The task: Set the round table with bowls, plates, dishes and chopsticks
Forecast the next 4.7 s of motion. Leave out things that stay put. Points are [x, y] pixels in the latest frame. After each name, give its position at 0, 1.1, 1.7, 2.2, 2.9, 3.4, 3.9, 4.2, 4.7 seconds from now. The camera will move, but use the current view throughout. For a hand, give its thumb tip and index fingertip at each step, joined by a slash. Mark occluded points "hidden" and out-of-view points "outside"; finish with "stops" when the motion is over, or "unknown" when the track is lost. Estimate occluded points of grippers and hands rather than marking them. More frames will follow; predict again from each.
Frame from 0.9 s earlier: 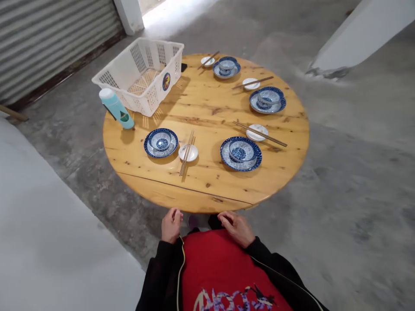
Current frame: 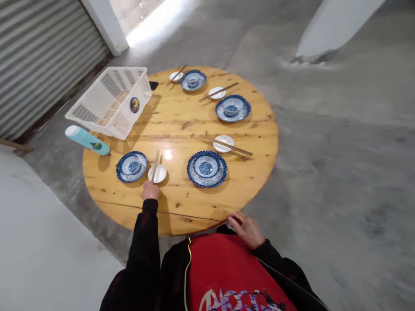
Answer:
pair of brown wooden chopsticks: [156, 168] [222, 163] [243, 162] [277, 159] [366, 105] [313, 77] [282, 68] [264, 71] [274, 52]
pair of brown wooden chopsticks: [227, 145] hidden [245, 162] [282, 158] [370, 104] [316, 74] [283, 70] [266, 66] [273, 52]
left hand: [154, 187]/[153, 184] [238, 167]/[239, 171] [256, 169]/[258, 179] [296, 161]/[291, 175] outside/[399, 112] [333, 56]/[334, 73] [300, 50]/[306, 67] [278, 54]/[284, 66] [273, 42]/[278, 53]

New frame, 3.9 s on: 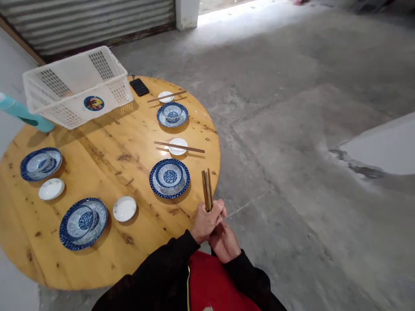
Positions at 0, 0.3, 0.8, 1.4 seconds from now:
pair of brown wooden chopsticks: [207, 195] [190, 182] [201, 176] [190, 166]
pair of brown wooden chopsticks: [210, 195] [193, 179] [205, 170] [191, 163]
pair of brown wooden chopsticks: [180, 147] [180, 147] [183, 151] [185, 154]
left hand: [221, 200]/[223, 218] [207, 180]/[213, 193] [209, 163]/[218, 175] [194, 153]/[201, 160]
right hand: [216, 217]/[210, 220] [210, 196]/[199, 200] [211, 157]/[208, 157] [203, 159]/[204, 162]

